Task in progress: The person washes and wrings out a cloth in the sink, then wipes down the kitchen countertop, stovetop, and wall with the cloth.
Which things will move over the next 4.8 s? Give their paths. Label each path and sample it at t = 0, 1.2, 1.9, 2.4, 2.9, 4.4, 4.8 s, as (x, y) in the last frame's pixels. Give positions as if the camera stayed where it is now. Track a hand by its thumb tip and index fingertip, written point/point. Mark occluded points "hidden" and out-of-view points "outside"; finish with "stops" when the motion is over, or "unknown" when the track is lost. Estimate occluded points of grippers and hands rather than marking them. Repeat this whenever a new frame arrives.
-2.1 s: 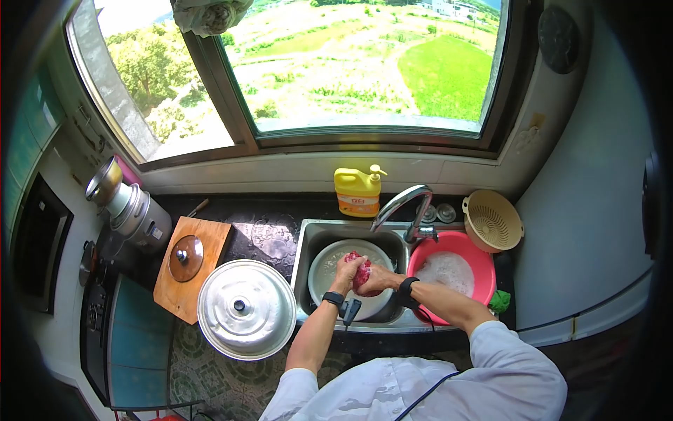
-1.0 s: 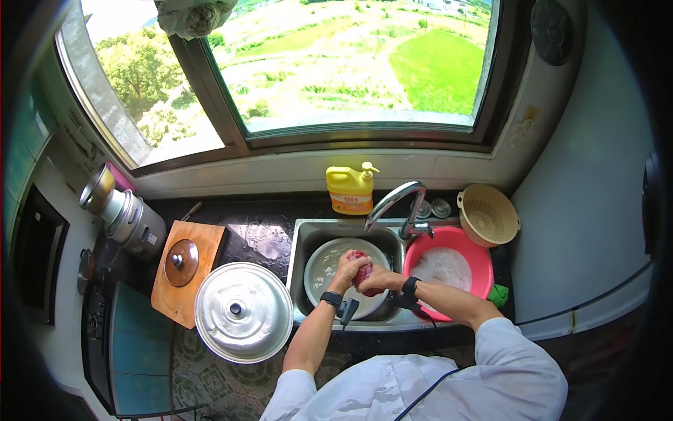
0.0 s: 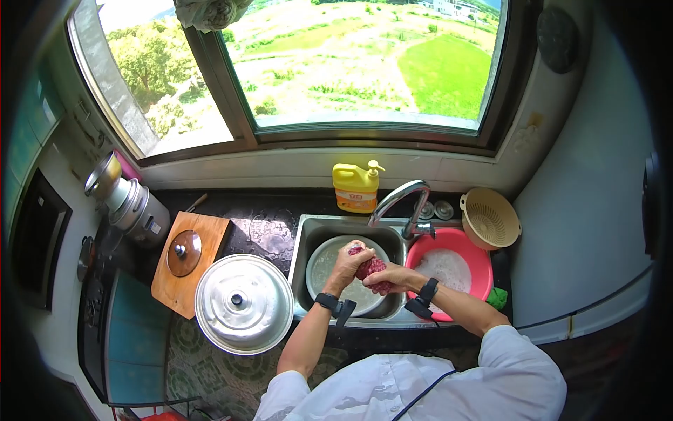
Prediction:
red checkered cloth: (371, 269) (375, 274) (369, 273) (357, 271) (367, 265) (164, 418) (134, 398)
left hand: (373, 252)/(367, 249) (365, 247)/(358, 241) (370, 244)/(361, 246) (352, 249)/(348, 253) (353, 248)/(347, 254) outside/(169, 413) (138, 403)/(132, 399)
right hand: (366, 280)/(365, 279) (397, 255)/(356, 290) (363, 290)/(364, 289) (350, 286)/(358, 287) (357, 273)/(367, 259) (144, 399)/(151, 402) (117, 387)/(119, 384)

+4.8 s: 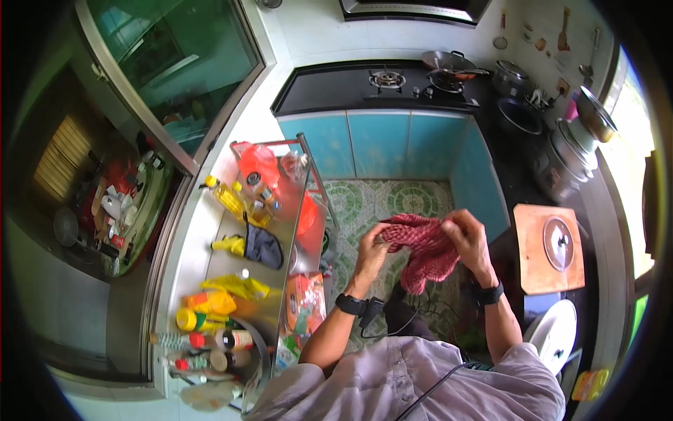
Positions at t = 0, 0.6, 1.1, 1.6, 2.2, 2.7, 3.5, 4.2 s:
red checkered cloth: (423, 247) (374, 110) (325, 57) (324, 93) (310, 98) (313, 98) (272, 92) (295, 78)
left hand: (395, 239)/(398, 226) (337, 106)/(341, 105) (299, 40)/(298, 41) (298, 110)/(300, 113) (304, 115)/(306, 117) (290, 115)/(292, 120) (283, 119)/(281, 125) (290, 107)/(289, 111)
right hand: (445, 225)/(445, 223) (390, 87)/(389, 91) (342, 39)/(337, 41) (323, 98)/(328, 88) (313, 107)/(308, 99) (311, 105)/(305, 101) (271, 92)/(268, 91) (292, 75)/(292, 75)

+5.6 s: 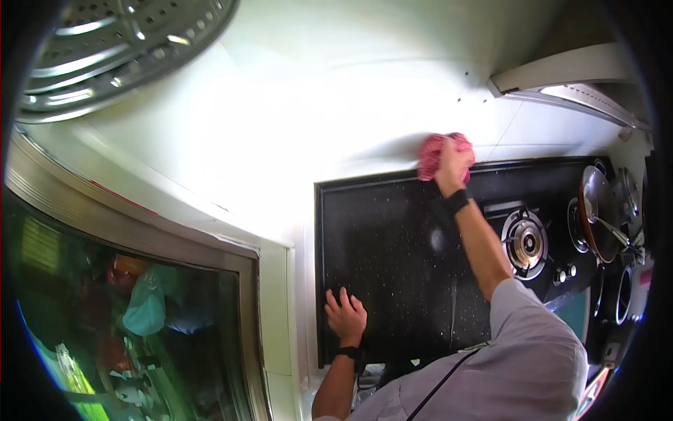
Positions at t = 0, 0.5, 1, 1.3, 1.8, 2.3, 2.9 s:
red checkered cloth: (443, 157) (344, 18) (345, 179) (379, 129) (296, 82) (225, 102) (296, 65)
right hand: (447, 138)/(462, 145) (350, 26)/(341, 8) (359, 189)/(352, 183) (381, 104)/(384, 83) (275, 95)/(244, 86) (218, 97)/(226, 58) (278, 78)/(258, 55)

